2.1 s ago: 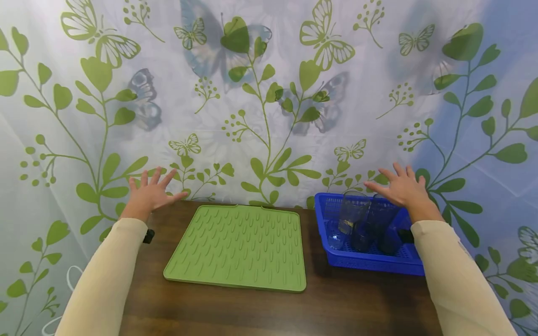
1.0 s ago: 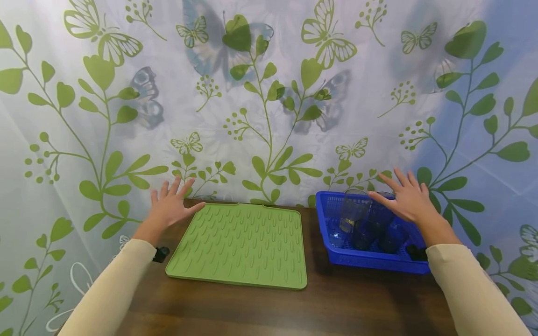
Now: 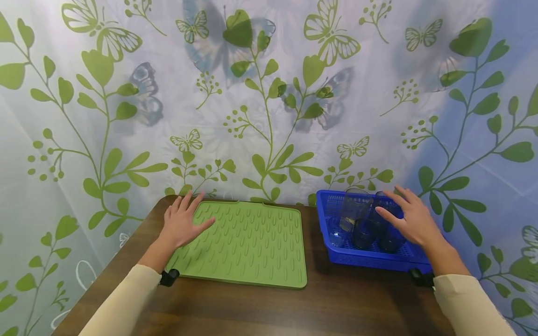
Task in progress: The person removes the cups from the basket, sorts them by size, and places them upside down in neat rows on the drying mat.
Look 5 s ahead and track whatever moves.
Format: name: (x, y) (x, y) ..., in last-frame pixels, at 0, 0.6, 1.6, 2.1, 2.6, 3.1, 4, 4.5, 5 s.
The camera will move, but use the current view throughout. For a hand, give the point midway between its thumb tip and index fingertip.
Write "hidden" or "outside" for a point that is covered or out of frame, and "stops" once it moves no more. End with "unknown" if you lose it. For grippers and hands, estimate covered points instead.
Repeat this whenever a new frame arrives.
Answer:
left hand: (211, 207) (221, 218) (236, 232) (245, 242) (251, 250) (253, 251) (256, 250) (261, 242) (265, 236)
right hand: (387, 201) (392, 207) (403, 222) (406, 228) (402, 231) (400, 233) (403, 234) (406, 228) (404, 227)

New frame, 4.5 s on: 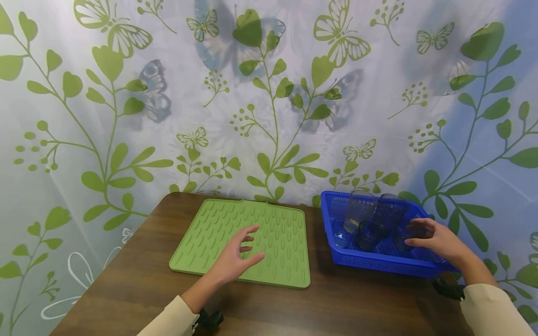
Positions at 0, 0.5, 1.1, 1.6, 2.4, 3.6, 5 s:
small smoky green glass: (409, 237) (408, 236) (388, 230) (361, 234) (317, 235) (298, 242) (291, 243)
left hand: (266, 241) (269, 236) (274, 231) (284, 231) (294, 237) (299, 239) (286, 242)
right hand: (412, 232) (410, 230) (392, 228) (366, 233) (325, 236) (300, 244) (299, 242)

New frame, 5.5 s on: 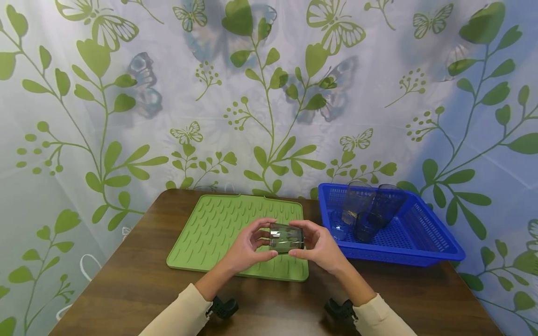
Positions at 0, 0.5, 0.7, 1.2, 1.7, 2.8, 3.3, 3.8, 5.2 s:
small smoky green glass: (286, 238) (283, 238) (279, 238) (273, 235) (268, 233) (262, 223) (259, 219) (250, 214) (229, 211)
left hand: (281, 237) (277, 237) (273, 237) (255, 239) (234, 242) (186, 252) stops
right hand: (292, 238) (289, 238) (286, 237) (279, 235) (274, 231) (269, 220) (266, 216) (258, 210) (232, 206)

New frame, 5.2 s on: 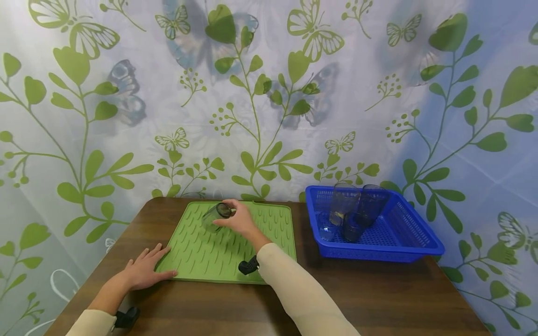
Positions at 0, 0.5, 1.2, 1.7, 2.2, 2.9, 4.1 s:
small smoky green glass: (217, 217) (215, 215) (211, 214) (210, 214) (208, 214) (204, 214) (204, 217)
right hand: (220, 212) (216, 211) (213, 210) (212, 210) (211, 209) (208, 209) (218, 208)

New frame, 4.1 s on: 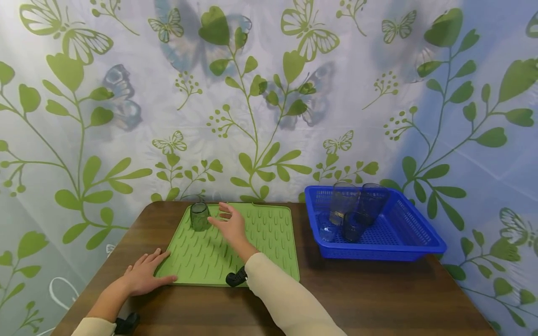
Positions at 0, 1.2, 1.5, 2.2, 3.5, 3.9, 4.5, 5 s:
left hand: (175, 264) (175, 265) (175, 265) (175, 264) (178, 278) (194, 275) (218, 266) (235, 266)
right hand: (216, 210) (267, 214) (286, 218) (325, 214) (370, 210) (372, 215) (368, 220) (369, 224)

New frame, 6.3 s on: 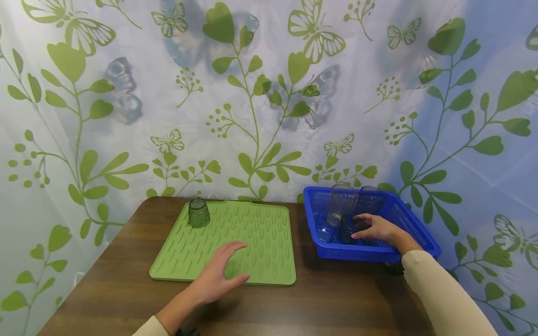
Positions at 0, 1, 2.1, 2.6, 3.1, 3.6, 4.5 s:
small smoky gray glass: (351, 230) (355, 220) (338, 226) (320, 232) (300, 234) (294, 237) (290, 236)
left hand: (252, 261) (271, 242) (287, 237) (291, 237) (294, 235) (294, 235) (287, 235)
right hand: (357, 230) (360, 218) (334, 224) (319, 230) (306, 236) (298, 240) (296, 234)

